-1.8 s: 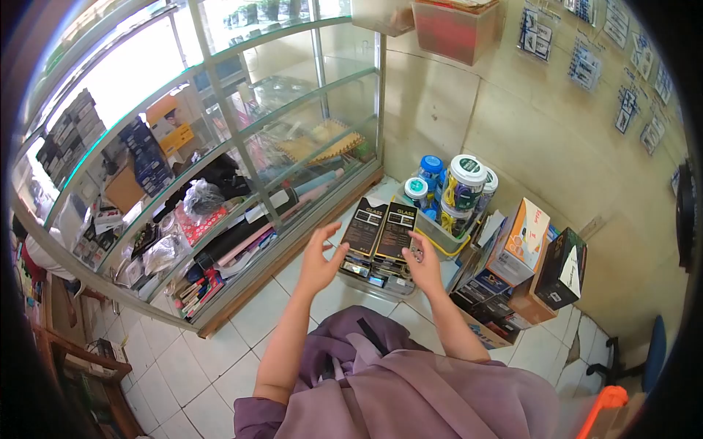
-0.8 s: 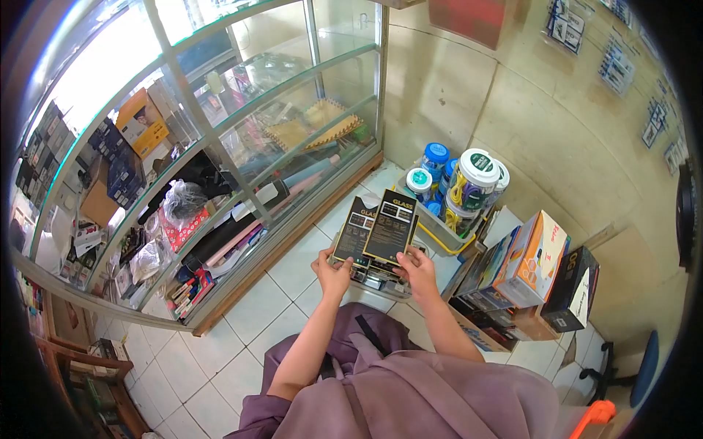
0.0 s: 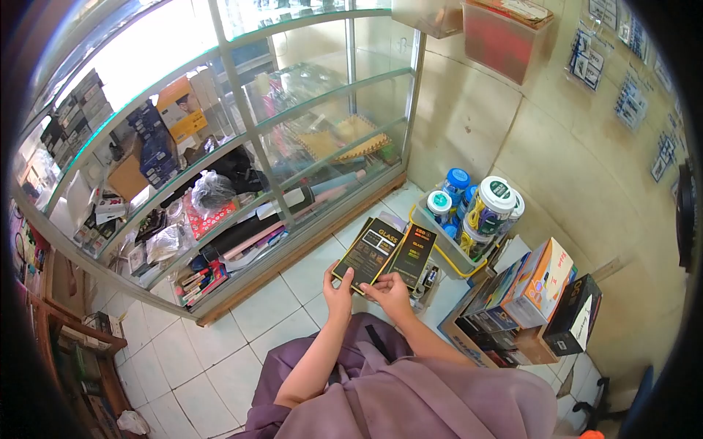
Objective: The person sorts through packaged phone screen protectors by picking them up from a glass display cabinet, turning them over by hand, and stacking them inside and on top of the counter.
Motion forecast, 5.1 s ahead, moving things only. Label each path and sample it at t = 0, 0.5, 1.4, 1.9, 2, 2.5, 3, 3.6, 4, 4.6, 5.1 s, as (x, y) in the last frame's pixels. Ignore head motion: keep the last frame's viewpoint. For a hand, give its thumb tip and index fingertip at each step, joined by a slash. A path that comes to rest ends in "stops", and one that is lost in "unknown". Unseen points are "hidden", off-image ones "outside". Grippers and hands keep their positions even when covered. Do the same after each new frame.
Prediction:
black GLASS box with notched end: (358, 250) (327, 293) (145, 203) (120, 88) (123, 89) (127, 95) stops
black GLASS box with yellow trim: (367, 255) (319, 278) (122, 179) (117, 74) (120, 75) (121, 84) stops
left hand: (349, 269)/(338, 263) (276, 287)/(288, 280) (102, 216)/(107, 190) (94, 79)/(108, 84) (96, 77)/(109, 84) (105, 95)/(110, 96) (101, 115)/(102, 115) (99, 123)/(105, 120) (106, 144)/(100, 137) (341, 275)/(339, 255) (369, 262)/(356, 250)
right hand: (364, 285)/(377, 280) (345, 299)/(356, 231) (132, 242)/(165, 126) (118, 79)/(116, 56) (117, 81)/(119, 61) (131, 87)/(129, 72) (130, 88)/(127, 78) (132, 90)/(139, 78) (136, 120)/(136, 111) (400, 260)/(398, 245) (410, 280)/(422, 269)

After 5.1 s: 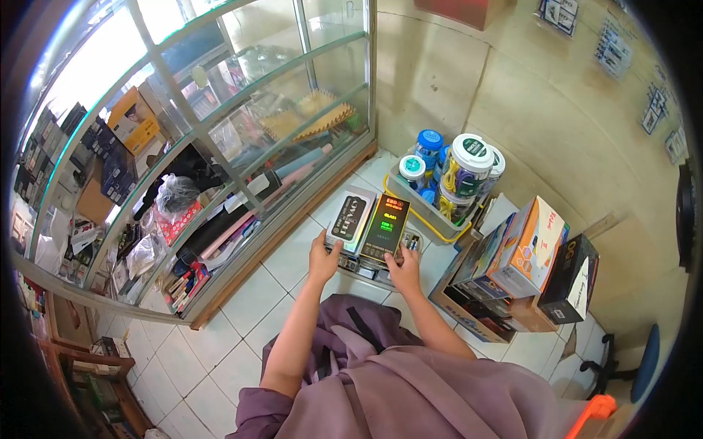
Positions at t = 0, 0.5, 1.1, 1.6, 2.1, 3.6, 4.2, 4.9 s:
silver holographic Legacy box: (349, 218) (348, 217) (341, 240) hidden hidden (62, 113) stops
black ESD glass box: (386, 228) (381, 218) (350, 211) (348, 212) (212, 193) (60, 106) stops
left hand: (339, 242)/(324, 231) (337, 243)/(326, 229) (324, 226)/(326, 223) (335, 236)/(324, 218) (216, 241)/(189, 215) (53, 109)/(49, 122) (52, 133)/(51, 119) (60, 135)/(60, 129)
right hand: (386, 255)/(398, 241) (381, 245)/(398, 225) (346, 245)/(365, 225) (341, 248)/(363, 221) (249, 258)/(231, 209) (70, 105)/(65, 96) (72, 105)/(73, 85) (70, 121)/(79, 96)

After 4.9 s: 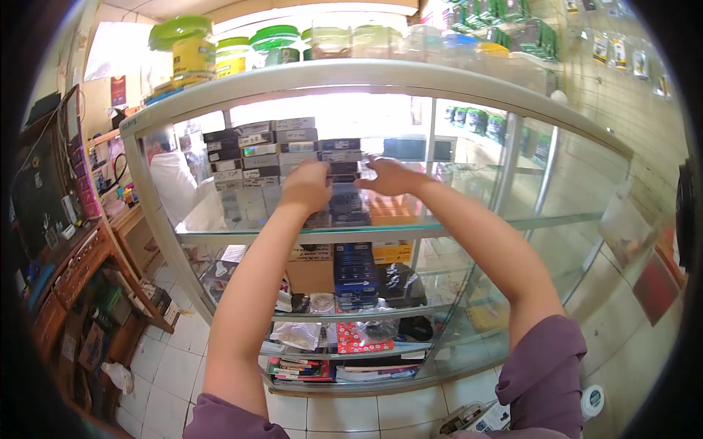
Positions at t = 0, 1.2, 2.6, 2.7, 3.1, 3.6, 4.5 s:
white printed screen protector box: hidden (503, 427) outside (477, 438) (501, 416) (465, 435) (353, 172)
black and green GLASS box: hidden (511, 438) (497, 423) (499, 423) (503, 422) (475, 417) (360, 134)
left hand: (326, 182)/(327, 173) (485, 435)/(485, 420) outside/(475, 420) outside/(480, 419) outside/(488, 419) outside/(446, 431) (356, 179)/(329, 145)
right hand: (352, 186)/(366, 161) outside outside/(499, 437) outside/(504, 434) outside/(509, 430) outside/(492, 423) (367, 171)/(385, 135)

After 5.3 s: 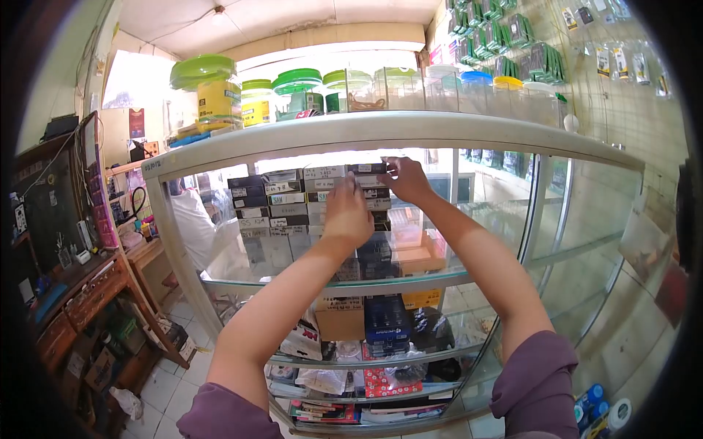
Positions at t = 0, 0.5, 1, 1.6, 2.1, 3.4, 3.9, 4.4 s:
silver holographic Legacy box: hidden hidden hidden outside outside outside outside (489, 412)
left hand: (364, 213)/(357, 180) (378, 242)/(368, 222) outside/(469, 438) outside outside outside outside outside/(449, 438)
right hand: (377, 179)/(384, 157) (394, 243)/(400, 202) outside outside outside outside outside outside/(521, 410)

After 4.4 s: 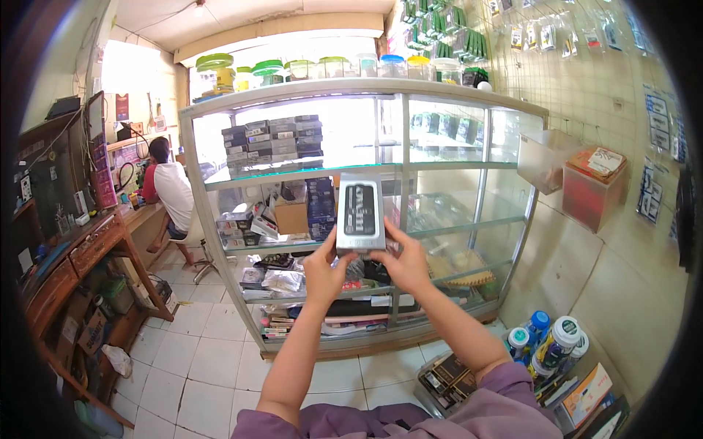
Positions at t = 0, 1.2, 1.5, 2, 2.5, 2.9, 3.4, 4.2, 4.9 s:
blue screen protector box: (360, 251) (336, 156) stops
silver holographic Legacy box: (360, 213) (335, 147) stops
black ESD glass box: (466, 342) (466, 342) (466, 342) (466, 342) (466, 342) (466, 342) (466, 355) (462, 355) (443, 369)
black GLASS box with holographic print: (456, 373) (456, 373) (456, 373) (456, 373) (456, 373) (456, 373) (476, 376) (475, 375) (457, 361)
left hand: (349, 256)/(337, 226) (325, 150)/(324, 147) (320, 142)/(322, 142) (321, 146)/(321, 147) (318, 173)/(319, 171) (401, 306)/(404, 286) (448, 377)/(449, 353) (443, 377)/(443, 357) (436, 378)/(440, 361)
right hand: (371, 256)/(386, 218) (345, 157)/(344, 144) (341, 152)/(346, 144) (343, 153)/(351, 149) (347, 172)/(349, 170) (448, 310)/(442, 297) (474, 392)/(489, 386) (474, 384)/(485, 385) (447, 378)/(467, 369)

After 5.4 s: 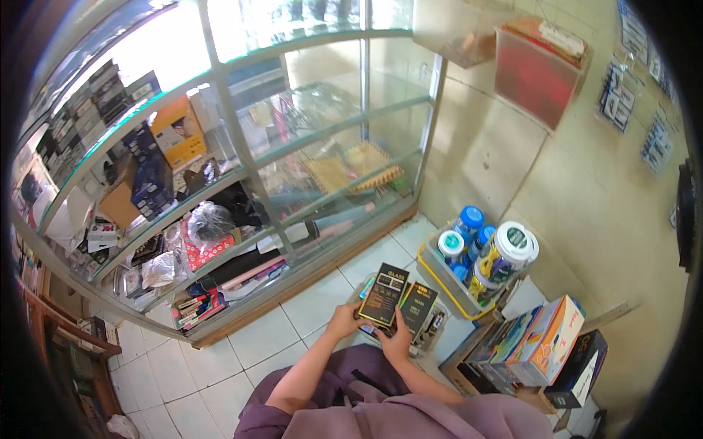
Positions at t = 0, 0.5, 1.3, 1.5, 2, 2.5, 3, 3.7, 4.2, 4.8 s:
black ESD glass box: (370, 318) (348, 338) (63, 212) (79, 144) (108, 89) (107, 84) (128, 76) (134, 72) stops
black GLASS box with holographic print: (384, 293) (357, 290) (108, 117) (113, 88) (130, 73) (124, 63) (134, 67) stops
left hand: (371, 324)/(367, 306) (350, 339)/(339, 322) (80, 216)/(68, 196) (87, 146)/(81, 139) (107, 91)/(100, 99) (104, 91)/(95, 100) (124, 81)/(113, 98) (112, 78)/(108, 76) (120, 95)/(120, 92) (153, 222)/(136, 206)
right hand: (378, 331)/(399, 306) (361, 340)/(369, 312) (112, 188)/(96, 124) (112, 129)/(110, 80) (134, 82)/(136, 52) (132, 75)/(132, 47) (135, 74)/(142, 49) (152, 69)/(152, 40) (147, 76)/(155, 39) (168, 228)/(153, 173)

